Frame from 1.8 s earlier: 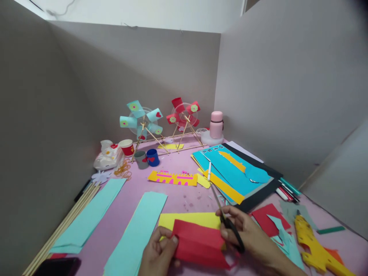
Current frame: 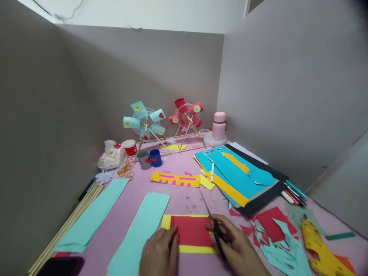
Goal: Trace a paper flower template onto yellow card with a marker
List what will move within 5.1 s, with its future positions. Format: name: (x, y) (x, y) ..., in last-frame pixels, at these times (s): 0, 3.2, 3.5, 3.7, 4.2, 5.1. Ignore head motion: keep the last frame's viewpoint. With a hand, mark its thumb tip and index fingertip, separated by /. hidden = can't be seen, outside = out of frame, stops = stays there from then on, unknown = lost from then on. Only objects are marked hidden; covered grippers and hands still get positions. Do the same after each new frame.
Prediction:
black-handled scissors: (214, 223) (253, 187) stops
red card with heart cutout: (193, 231) (197, 227) (200, 227) (222, 193) (220, 193) (217, 191)
yellow rectangular card: (193, 248) (193, 248) (193, 248) (197, 239) (195, 236) (201, 234)
left hand: (176, 235)/(177, 228) (174, 238)/(177, 224) (175, 242)/(173, 221) (189, 251)/(184, 224) (194, 255)/(192, 233) (170, 222)/(175, 221)
right hand: (211, 234)/(207, 219) (224, 199)/(220, 193) (207, 218)/(207, 222) (226, 192)/(226, 197) (226, 189)/(227, 197) (221, 203)/(211, 211)

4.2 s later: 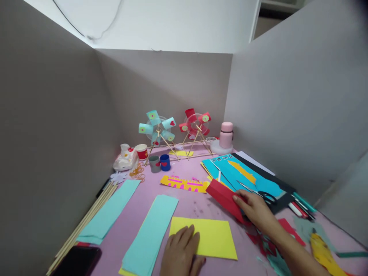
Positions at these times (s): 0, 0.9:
yellow rectangular card: (204, 238) (210, 233)
left hand: (201, 256)/(200, 235) (182, 221)/(184, 221)
right hand: (234, 195)/(234, 204) (229, 206)/(219, 215)

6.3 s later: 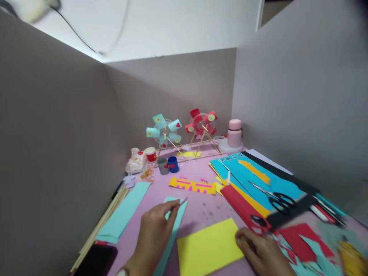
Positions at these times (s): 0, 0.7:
lavender paper butterfly template: (182, 202) (211, 240)
left hand: (177, 208)/(180, 205) (211, 257)/(217, 251)

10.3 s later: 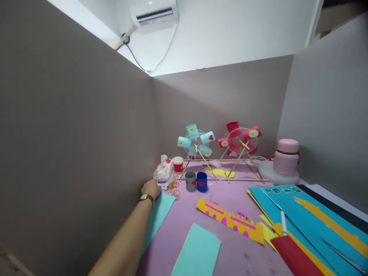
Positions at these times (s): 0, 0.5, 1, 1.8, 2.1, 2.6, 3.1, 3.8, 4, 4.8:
lavender paper butterfly template: hidden (152, 174) outside outside outside outside outside outside outside outside
left hand: (161, 184)/(158, 182) (161, 175)/(158, 173) outside outside outside outside outside outside outside outside

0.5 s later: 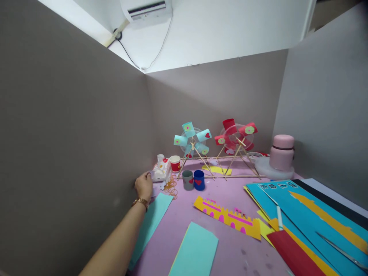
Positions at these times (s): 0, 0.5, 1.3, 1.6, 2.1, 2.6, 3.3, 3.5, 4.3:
lavender paper butterfly template: (149, 174) outside outside outside outside outside outside outside outside
left hand: (157, 175)/(154, 173) outside outside outside outside outside outside outside outside

